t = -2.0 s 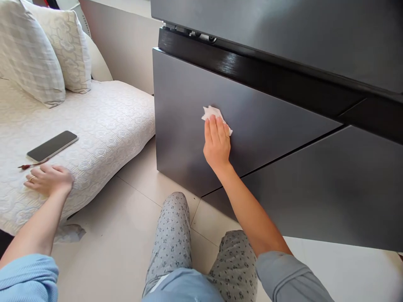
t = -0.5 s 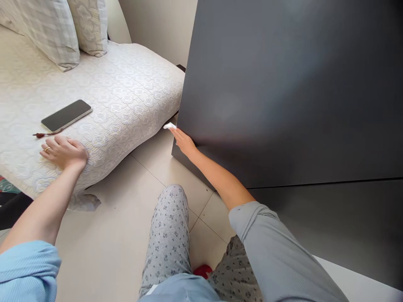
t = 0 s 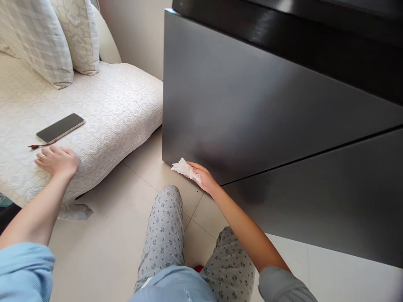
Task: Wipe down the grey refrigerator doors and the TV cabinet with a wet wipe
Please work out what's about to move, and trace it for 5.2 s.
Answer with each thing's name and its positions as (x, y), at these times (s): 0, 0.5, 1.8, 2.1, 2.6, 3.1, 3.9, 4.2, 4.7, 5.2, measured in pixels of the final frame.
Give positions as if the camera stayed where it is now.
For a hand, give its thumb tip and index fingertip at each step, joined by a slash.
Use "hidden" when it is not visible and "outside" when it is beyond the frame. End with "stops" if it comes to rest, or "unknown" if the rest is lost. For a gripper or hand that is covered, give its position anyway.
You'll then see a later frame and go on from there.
white wet wipe: (185, 170) (227, 185) (255, 206) (267, 218) (249, 205) (268, 202) (372, 141) (341, 142) (302, 165) (303, 162)
left hand: (66, 149)/(55, 150) (224, 176)/(216, 180) (240, 207)/(225, 200) (240, 228)/(246, 220) (253, 198)/(244, 194) (272, 198)/(254, 200) (321, 148)/(325, 133) (345, 134)/(364, 116) (384, 123)/(391, 112) (360, 118)/(386, 101)
right hand: (191, 170)/(182, 163) (234, 184)/(223, 171) (290, 209)/(273, 206) (299, 198)/(284, 202) (254, 255)/(253, 250) (294, 193)/(266, 185) (336, 160)/(322, 142) (295, 151)/(307, 129) (271, 168)/(283, 154) (267, 163)/(279, 147)

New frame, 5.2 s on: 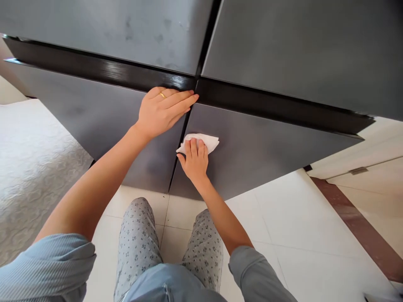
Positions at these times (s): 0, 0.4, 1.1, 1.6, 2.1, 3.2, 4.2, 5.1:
white wet wipe: (198, 142) (200, 122) (223, 113) (322, 135) (191, 134) (228, 152) (267, 177) hidden
left hand: (187, 109)/(197, 96) (181, 108)/(191, 96) (181, 108)/(190, 98) (180, 107)/(189, 98) (177, 109)/(197, 96) (175, 107)/(189, 94) (175, 105)/(179, 89) (174, 106)/(185, 90)
right hand: (177, 152)/(185, 137) (178, 130)/(184, 111) (203, 114)/(207, 97) (296, 142)/(330, 134) (176, 144)/(181, 128) (204, 152)/(222, 144) (250, 175)/(267, 177) unknown

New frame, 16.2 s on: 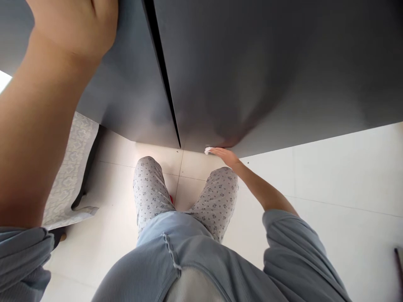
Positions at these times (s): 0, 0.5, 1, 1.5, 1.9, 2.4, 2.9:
white wet wipe: (208, 150) (339, 72) (192, 139) outside hidden hidden (299, 62)
right hand: (214, 155)/(212, 151) (252, 117)/(268, 105) (197, 145)/(187, 138) (224, 48)/outside unknown

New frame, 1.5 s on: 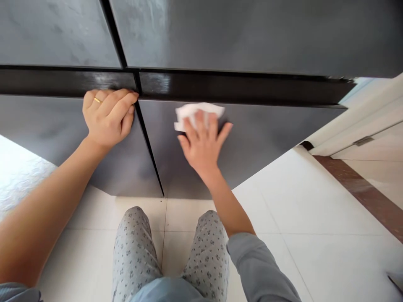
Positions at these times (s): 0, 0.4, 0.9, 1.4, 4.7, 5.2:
white wet wipe: (198, 114) (281, 114) (228, 97) (219, 138) hidden hidden
right hand: (181, 136)/(187, 114) (245, 128)/(275, 108) (202, 123)/(216, 97) (195, 152)/(209, 136) unknown

